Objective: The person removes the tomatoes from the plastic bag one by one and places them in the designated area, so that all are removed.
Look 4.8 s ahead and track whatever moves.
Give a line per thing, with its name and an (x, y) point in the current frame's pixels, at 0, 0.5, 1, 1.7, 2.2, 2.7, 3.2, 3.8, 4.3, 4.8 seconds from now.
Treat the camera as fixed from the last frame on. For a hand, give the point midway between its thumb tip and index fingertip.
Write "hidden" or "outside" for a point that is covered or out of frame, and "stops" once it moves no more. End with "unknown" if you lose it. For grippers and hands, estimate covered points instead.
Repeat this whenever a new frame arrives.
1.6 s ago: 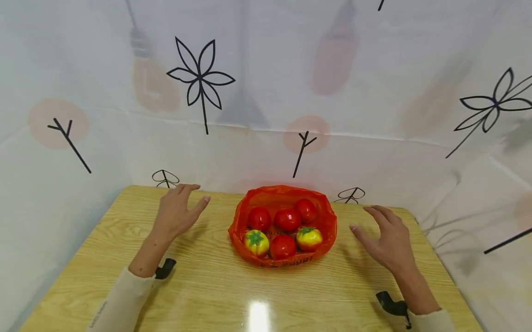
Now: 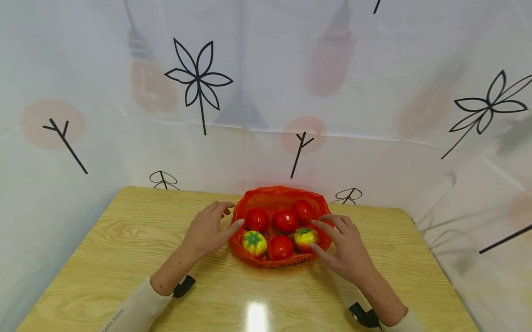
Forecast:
yellow tomato with green top: (306, 240) (306, 240) (305, 239) (305, 239) (306, 236) (312, 227) (323, 221) (337, 215) (346, 212) (351, 212)
right hand: (320, 236) (309, 237) (304, 237) (305, 243) (307, 238) (314, 231) (324, 224) (340, 215) (349, 211) (354, 210)

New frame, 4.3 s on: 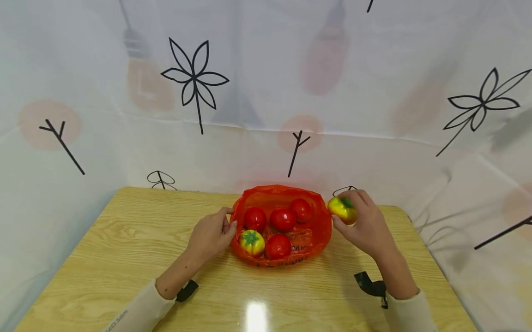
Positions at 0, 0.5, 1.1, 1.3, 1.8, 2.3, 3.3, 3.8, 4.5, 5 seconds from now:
right hand: (345, 209) (350, 207) (351, 208) (350, 209) (348, 213) (347, 216) (345, 216) (346, 211) (342, 209) (333, 212)

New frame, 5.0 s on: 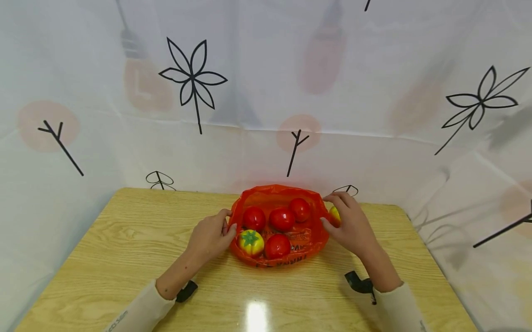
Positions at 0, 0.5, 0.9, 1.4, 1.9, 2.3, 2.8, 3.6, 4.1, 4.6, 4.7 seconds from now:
red tomato: (300, 210) (300, 210) (300, 210) (300, 210) (299, 211) (298, 211) (299, 210) (301, 213) (302, 213) (310, 216) (311, 215)
right hand: (332, 211) (318, 214) (309, 215) (303, 215) (301, 215) (302, 216) (303, 213) (305, 214) (303, 214) (310, 217) (311, 217)

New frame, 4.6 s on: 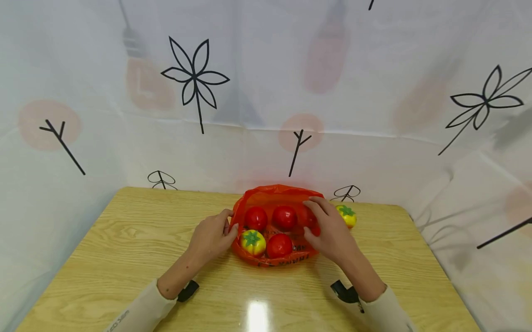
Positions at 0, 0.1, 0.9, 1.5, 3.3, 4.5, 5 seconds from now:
red tomato: (312, 216) (313, 216) (332, 217) (353, 213) (372, 218) stops
right hand: (312, 217) (313, 217) (333, 218) (358, 217) (377, 220) stops

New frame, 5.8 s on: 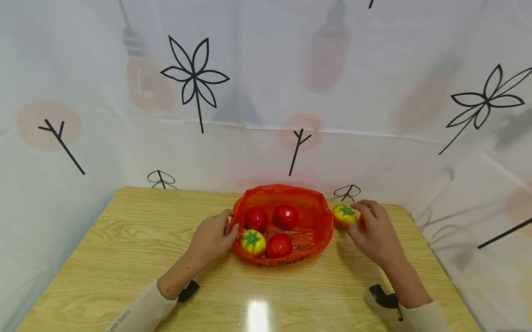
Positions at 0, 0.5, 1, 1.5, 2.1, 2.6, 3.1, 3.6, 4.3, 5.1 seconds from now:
red tomato: (279, 246) (279, 246) (279, 246) (279, 246) (279, 246) (279, 246) (279, 246) (278, 245) (280, 244) (289, 237)
right hand: (360, 217) (342, 221) (325, 227) (310, 232) (295, 237) (286, 240) (282, 242) (277, 245) (278, 247) (286, 238)

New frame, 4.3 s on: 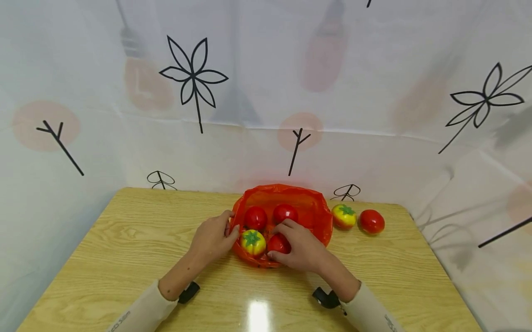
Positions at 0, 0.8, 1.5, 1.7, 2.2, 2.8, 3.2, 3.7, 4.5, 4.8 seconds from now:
red tomato: (279, 244) (288, 237) (298, 237) (301, 236) (312, 238) (325, 239) (335, 241) (347, 243) stops
right hand: (278, 247) (286, 238) (296, 237) (299, 237) (311, 237) (324, 236) (334, 239) (347, 241) stops

